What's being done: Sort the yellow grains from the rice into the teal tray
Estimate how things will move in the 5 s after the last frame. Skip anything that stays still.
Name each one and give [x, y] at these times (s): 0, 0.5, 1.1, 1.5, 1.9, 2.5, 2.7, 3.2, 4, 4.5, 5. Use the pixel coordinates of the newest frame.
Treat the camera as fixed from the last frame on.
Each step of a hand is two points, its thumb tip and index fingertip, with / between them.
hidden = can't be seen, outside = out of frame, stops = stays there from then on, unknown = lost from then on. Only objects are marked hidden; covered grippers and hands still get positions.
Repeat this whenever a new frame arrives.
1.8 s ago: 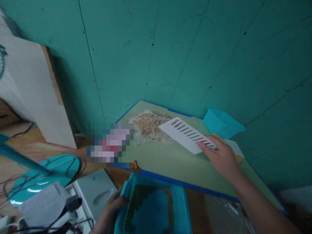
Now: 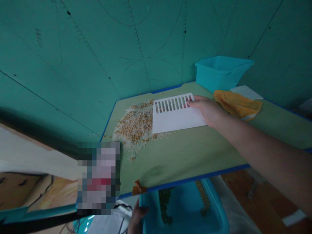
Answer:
white slotted plastic scraper: [177, 114] [176, 116] [166, 118] [164, 119] [164, 122] [166, 124] [166, 126] [166, 130] [166, 128] [166, 132] [169, 135]
teal tray with beans: [183, 208] [184, 208] [187, 208] [187, 209] [188, 208] [188, 209] [188, 209] stops
small cluster of yellow grains: hidden hidden hidden hidden [151, 146] [153, 152] [153, 156] [153, 156] [153, 156] [154, 158] [158, 160]
right hand: [186, 103]/[186, 102] [185, 104]/[185, 104] [177, 108]/[177, 108] [175, 108]/[175, 108] [174, 110]/[174, 109] [176, 112]/[177, 112] [176, 113]/[176, 112] [176, 116]/[175, 115] [176, 116]/[176, 115] [176, 118]/[175, 117] [179, 123]/[174, 114]

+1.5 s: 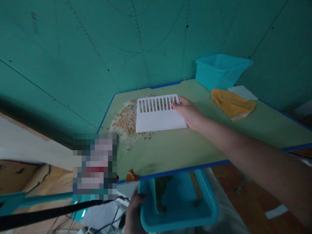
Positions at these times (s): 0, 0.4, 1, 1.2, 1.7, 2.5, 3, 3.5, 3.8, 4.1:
white slotted plastic scraper: [160, 114] [160, 117] [161, 119] [161, 121] [161, 125] [161, 123] [161, 127] [163, 130] [166, 135] [166, 138]
small cluster of yellow grains: hidden [147, 139] [147, 145] [148, 149] [148, 149] [148, 149] [148, 151] [152, 153] [155, 157] [155, 161]
right hand: [171, 104]/[171, 104] [170, 106]/[170, 105] [172, 108]/[173, 107] [172, 109]/[172, 108] [171, 111]/[171, 111] [171, 111]/[172, 111] [171, 114]/[170, 112] [174, 118]/[170, 110] [176, 119]/[171, 112] [175, 119]/[170, 115]

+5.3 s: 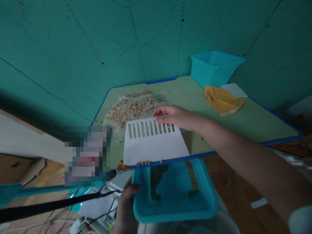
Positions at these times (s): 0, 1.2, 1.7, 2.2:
white slotted plastic scraper: [154, 141] [147, 105] [90, 84] [50, 110]
teal tray with beans: hidden [170, 191] [163, 194] [161, 188]
right hand: [156, 121]/[153, 119] [167, 98]/[165, 90] [113, 105]/[117, 102] [65, 124]/[76, 120]

